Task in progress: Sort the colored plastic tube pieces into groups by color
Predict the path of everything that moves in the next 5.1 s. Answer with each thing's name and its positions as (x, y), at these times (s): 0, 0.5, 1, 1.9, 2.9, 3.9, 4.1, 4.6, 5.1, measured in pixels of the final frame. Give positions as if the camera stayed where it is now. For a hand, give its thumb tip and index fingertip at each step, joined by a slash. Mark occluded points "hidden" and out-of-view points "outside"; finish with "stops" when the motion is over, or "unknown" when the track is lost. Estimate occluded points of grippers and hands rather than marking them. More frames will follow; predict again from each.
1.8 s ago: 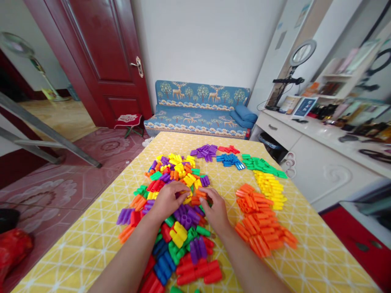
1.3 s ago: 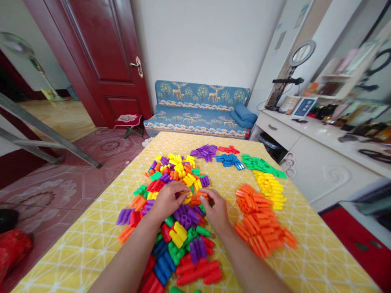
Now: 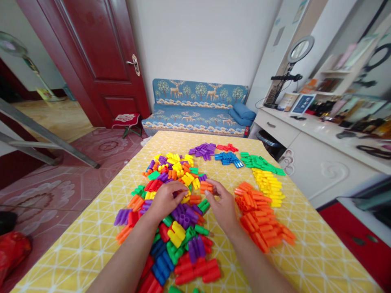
orange tube piece: (206, 186) (243, 178) (238, 185) stops
orange tube piece: (195, 199) (195, 199) (195, 199) (193, 199) (196, 200) (197, 199) (199, 196) (236, 173) (244, 181)
right hand: (209, 191)/(206, 181) (246, 183)/(243, 173) (238, 185)/(237, 181) (197, 204)/(191, 193) (197, 202)/(192, 197) (197, 201)/(192, 197) (200, 199)/(198, 193) (235, 176)/(233, 174) (245, 177)/(242, 179)

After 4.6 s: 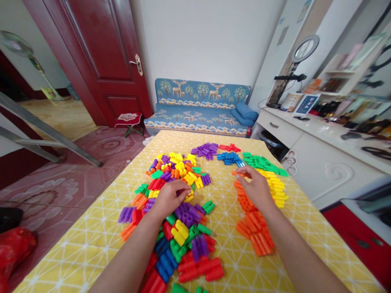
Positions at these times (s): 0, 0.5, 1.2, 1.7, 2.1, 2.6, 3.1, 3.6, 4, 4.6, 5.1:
orange tube piece: (239, 173) (247, 181) (246, 182) (246, 182) (246, 182) (246, 182) (246, 182) hidden hidden hidden hidden
yellow tube piece: (191, 178) (191, 178) (191, 178) (196, 182) (275, 169) (285, 177) (278, 179) stops
left hand: (189, 191)/(192, 191) (189, 191)/(192, 192) (187, 190)/(193, 188) (186, 189)/(190, 190) (186, 189)/(190, 190) (186, 189)/(190, 190) (186, 190)/(190, 190) (186, 189)/(190, 190) (186, 190)/(190, 190) (186, 190)/(190, 190) (166, 175)/(167, 171)
right hand: (238, 176)/(236, 174) (247, 177)/(244, 179) (196, 191)/(185, 178) (197, 184)/(195, 178) (271, 166)/(275, 165) (287, 173)/(288, 177) (283, 172)/(286, 176) (226, 176)/(222, 174) (206, 187)/(204, 186) (202, 190)/(198, 190) (197, 193)/(193, 192)

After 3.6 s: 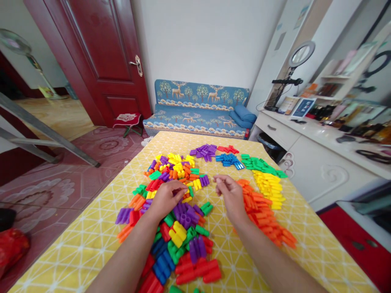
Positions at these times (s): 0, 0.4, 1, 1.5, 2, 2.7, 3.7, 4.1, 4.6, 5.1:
pile of mixed-color tube pieces: (173, 217) (173, 217) (173, 217) (173, 217) (171, 217) (177, 216) (178, 214) (178, 207) stops
left hand: (185, 190)/(188, 191) (184, 191)/(188, 191) (185, 191)/(188, 191) (164, 175)/(166, 171) (159, 177)/(156, 172) (200, 188)/(205, 181) (172, 184)/(175, 171) (199, 156)/(198, 149) (181, 160)/(185, 164) (204, 164)/(207, 162)
right hand: (224, 177)/(220, 176) (205, 188)/(202, 187) (200, 192)/(196, 191) (195, 195)/(191, 194) (201, 191)/(201, 181) (201, 188)/(201, 181) (201, 190)/(201, 183) stops

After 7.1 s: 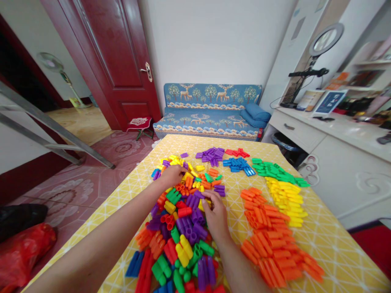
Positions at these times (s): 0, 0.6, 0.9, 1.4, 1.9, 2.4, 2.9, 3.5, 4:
purple tube piece: hidden (182, 175) (184, 173) (199, 154) (206, 156) (200, 155) (200, 155) (200, 155) hidden
purple tube piece: hidden hidden hidden hidden hidden (177, 175) (181, 167) (188, 159) (211, 149)
left hand: (180, 175)/(189, 173) (178, 178)/(188, 175) (181, 175)/(187, 175) (197, 156)/(199, 154) (201, 158)/(205, 156) (180, 165)/(184, 160) (186, 169)/(186, 163) (187, 162)/(187, 158) (211, 151)/(208, 149)

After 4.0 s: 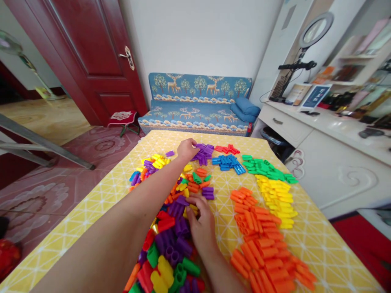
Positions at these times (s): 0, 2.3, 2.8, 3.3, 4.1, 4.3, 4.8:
yellow tube piece: (192, 211) (192, 211) (192, 211) (194, 211) (197, 210) (226, 197) (262, 187)
left hand: (199, 149)/(195, 146) (132, 195)/(136, 190) stops

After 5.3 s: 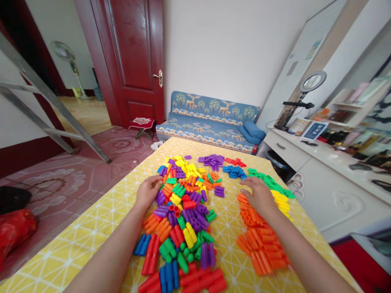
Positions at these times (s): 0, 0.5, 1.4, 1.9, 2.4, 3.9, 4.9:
yellow tube piece: (175, 199) (175, 199) (185, 191) (241, 186) (268, 200) (263, 199) (263, 199)
right hand: (243, 190)/(239, 186) (178, 200)/(177, 200) (188, 195)/(191, 191) (244, 189)/(245, 183) (271, 202)/(268, 197) (225, 201)/(221, 197) (201, 204)/(199, 197)

